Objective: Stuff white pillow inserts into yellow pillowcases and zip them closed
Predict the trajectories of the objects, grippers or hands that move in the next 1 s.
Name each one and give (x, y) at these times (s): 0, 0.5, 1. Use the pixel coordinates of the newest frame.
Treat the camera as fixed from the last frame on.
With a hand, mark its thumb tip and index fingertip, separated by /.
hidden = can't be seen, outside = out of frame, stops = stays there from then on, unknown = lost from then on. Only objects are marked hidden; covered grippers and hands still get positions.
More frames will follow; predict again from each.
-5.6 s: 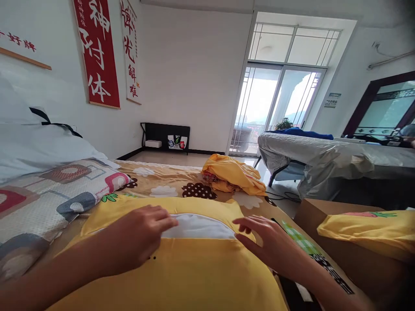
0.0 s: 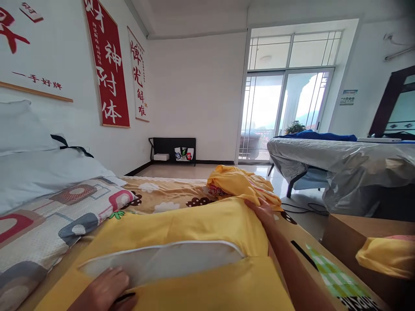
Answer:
yellow pillowcase: (182, 268) (173, 245) (162, 262)
white pillow insert: (169, 261) (175, 200) (156, 231)
right hand: (237, 201)/(237, 205) (245, 166)/(247, 168) (201, 229)/(198, 221)

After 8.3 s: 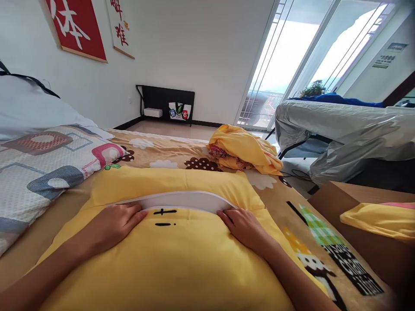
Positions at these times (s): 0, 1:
yellow pillowcase: (174, 242) (168, 226)
white pillow insert: (176, 201) (177, 148)
left hand: (147, 211)/(140, 223) (83, 120)/(89, 133)
right hand: (219, 211)/(224, 225) (268, 145)/(259, 144)

